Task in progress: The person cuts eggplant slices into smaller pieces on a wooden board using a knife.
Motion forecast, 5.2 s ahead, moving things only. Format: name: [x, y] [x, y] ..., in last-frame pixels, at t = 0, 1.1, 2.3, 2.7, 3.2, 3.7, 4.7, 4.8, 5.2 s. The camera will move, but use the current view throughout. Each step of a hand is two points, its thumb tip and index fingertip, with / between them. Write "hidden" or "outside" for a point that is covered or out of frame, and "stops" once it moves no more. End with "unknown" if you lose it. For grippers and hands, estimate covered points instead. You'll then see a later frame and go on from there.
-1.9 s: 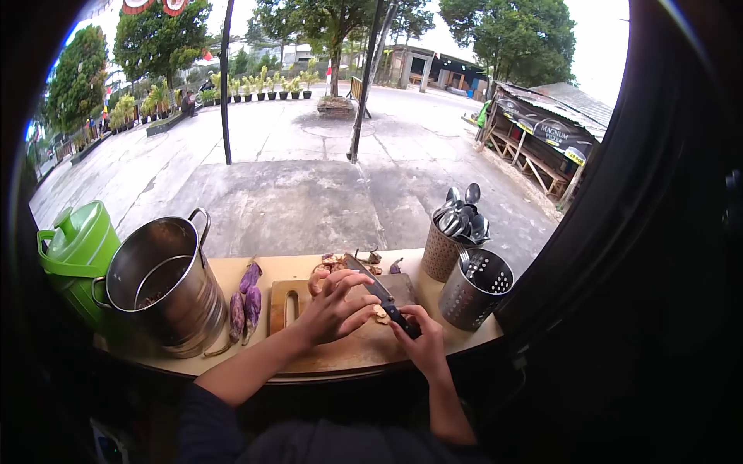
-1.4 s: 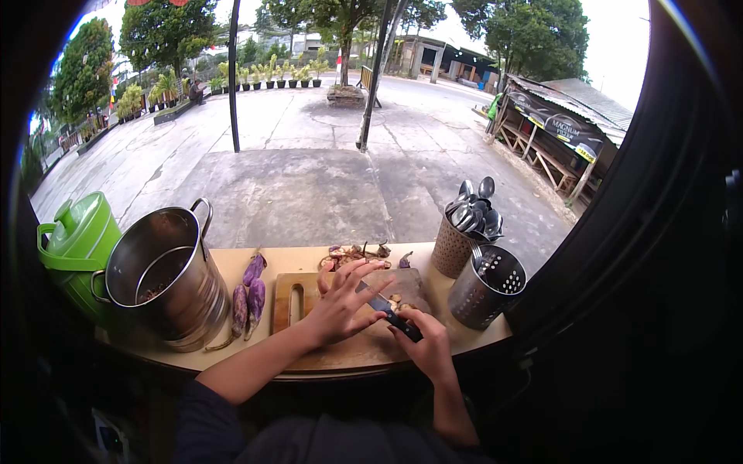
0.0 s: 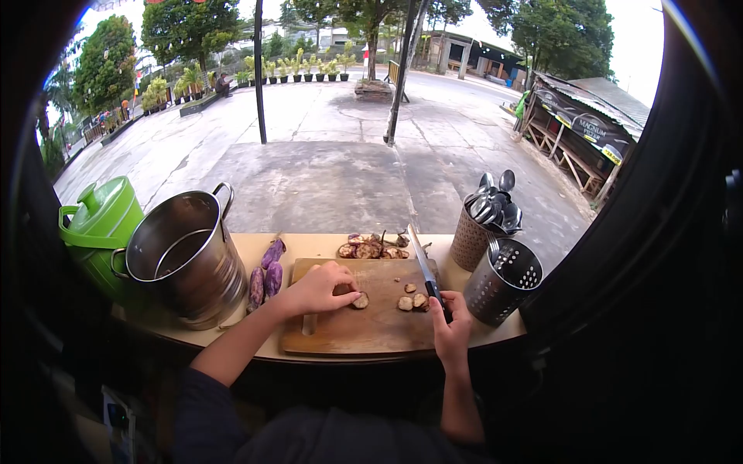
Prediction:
black-handled kitchen knife: [427, 276] [386, 311] [376, 313] [374, 320] [366, 310] [381, 325] [368, 326] [365, 322] [372, 326]
right hand: [432, 298]/[437, 294] [401, 331]/[396, 309] [389, 342]/[387, 320] [387, 345]/[383, 318] [378, 336]/[374, 310] [395, 355]/[392, 328] [382, 351]/[377, 325] [378, 345]/[373, 318] [386, 355]/[381, 329]

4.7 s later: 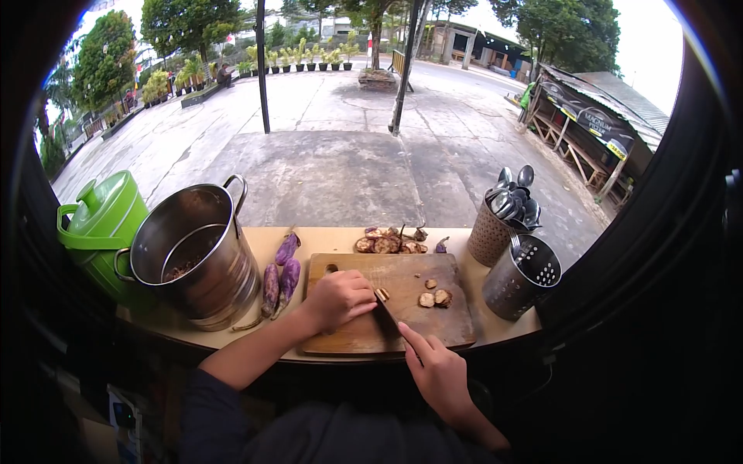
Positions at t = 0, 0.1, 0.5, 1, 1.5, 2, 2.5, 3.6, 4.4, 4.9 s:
black-handled kitchen knife: [392, 325] [389, 321] [395, 325] [396, 327] [397, 330] [388, 331] [390, 323] [379, 321] [381, 331] [380, 334]
left hand: [373, 305]/[370, 300] [374, 306]/[369, 300] [374, 305]/[369, 301] [375, 306]/[369, 300] [369, 311]/[371, 302] [362, 318]/[367, 303] [362, 319]/[370, 305] [367, 323]/[364, 310] [366, 319]/[365, 308] [365, 316]/[363, 307]
right hand: [407, 350]/[402, 324] [402, 344]/[398, 316] [409, 353]/[405, 328] [410, 353]/[407, 328] [409, 356]/[408, 334] [400, 356]/[401, 335] [397, 354]/[396, 334] [389, 343]/[387, 323] [390, 349]/[392, 330] [391, 355]/[393, 332]

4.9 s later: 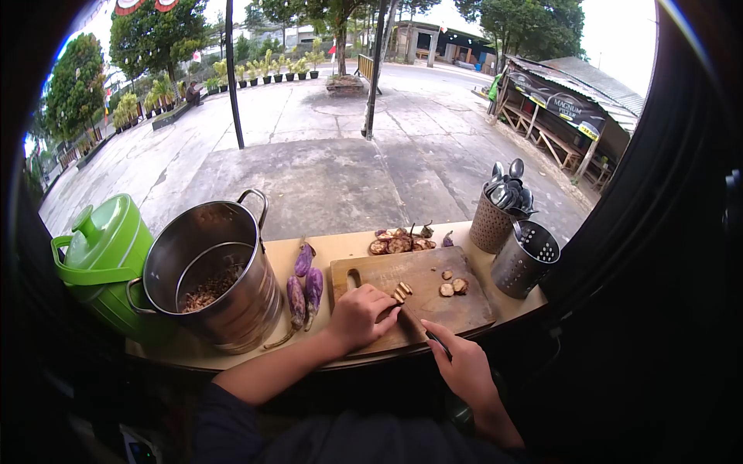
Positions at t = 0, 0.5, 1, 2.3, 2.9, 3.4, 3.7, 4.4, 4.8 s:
black-handled kitchen knife: [417, 326] [415, 327] [413, 323] [410, 318] [405, 313] [404, 314] [405, 315] [413, 320] [414, 310]
right hand: [430, 343]/[428, 322] [429, 341]/[422, 321] [427, 339]/[420, 319] [426, 339]/[418, 317] [420, 333]/[412, 312] [419, 335]/[412, 312] [420, 336]/[412, 313] [430, 342]/[421, 319] [428, 326]/[421, 304]

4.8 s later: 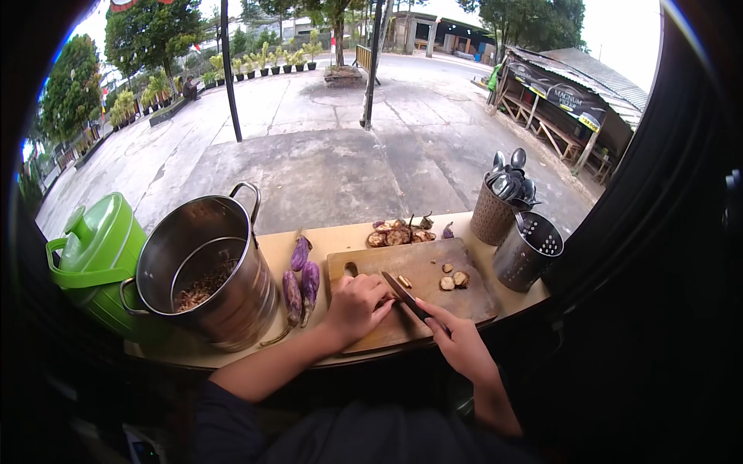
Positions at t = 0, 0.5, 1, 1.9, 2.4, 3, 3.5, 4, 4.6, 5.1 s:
black-handled kitchen knife: [413, 305] [422, 305] [430, 306] [427, 309] [427, 312] [418, 322] [419, 324] [406, 329] [400, 320] [408, 323]
right hand: [428, 322]/[420, 299] [432, 324]/[426, 299] [442, 328]/[439, 305] [439, 330]/[435, 306] [440, 335]/[437, 312] [432, 344]/[428, 321] [431, 349]/[428, 324] [426, 353]/[420, 329] [416, 338]/[408, 315] [423, 346]/[417, 323]

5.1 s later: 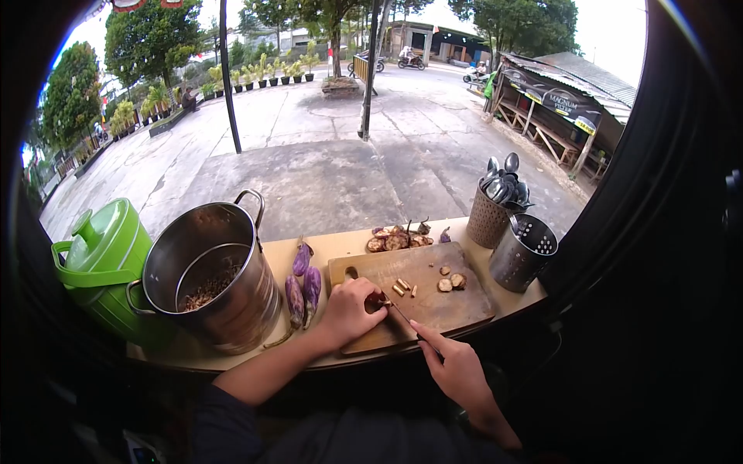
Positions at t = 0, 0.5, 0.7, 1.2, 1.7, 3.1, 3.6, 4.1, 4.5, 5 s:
black-handled kitchen knife: [407, 322] [398, 316] [399, 317] [405, 319] [403, 319] [408, 317] [415, 315] [437, 312] [439, 315] [420, 316]
left hand: [383, 310]/[377, 298] [383, 310]/[379, 302] [382, 310]/[378, 302] [382, 308]/[376, 302] [383, 311]/[376, 302] [384, 310]/[378, 300] [377, 300]/[374, 294] [389, 293]/[393, 287] [397, 291]/[391, 282] [380, 307]/[375, 298]
right hand: [422, 344]/[416, 322] [413, 333]/[406, 312] [414, 335]/[407, 313] [419, 339]/[413, 318] [419, 339]/[411, 317] [423, 335]/[416, 314] [427, 336]/[421, 314] [448, 332]/[445, 312] [452, 336]/[449, 314] [431, 334]/[424, 313]

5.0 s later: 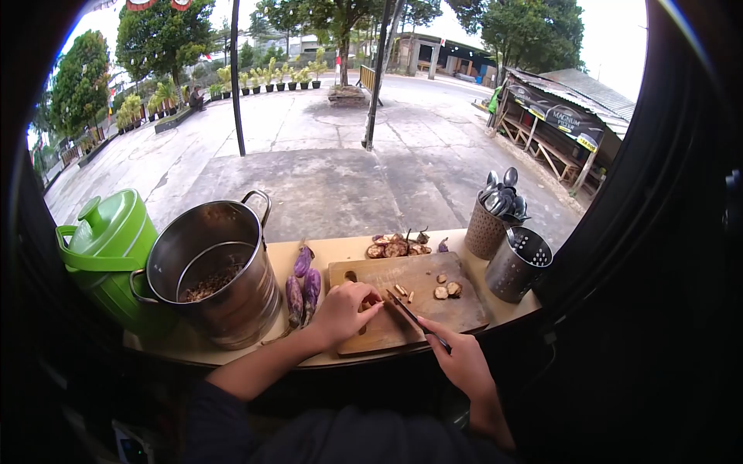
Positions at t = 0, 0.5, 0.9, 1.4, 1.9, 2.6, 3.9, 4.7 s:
right hand: [426, 338]/[420, 317] [427, 355]/[423, 335] [424, 356]/[420, 336] [422, 350]/[416, 331] [428, 345]/[423, 325] [425, 350]/[420, 331] stops

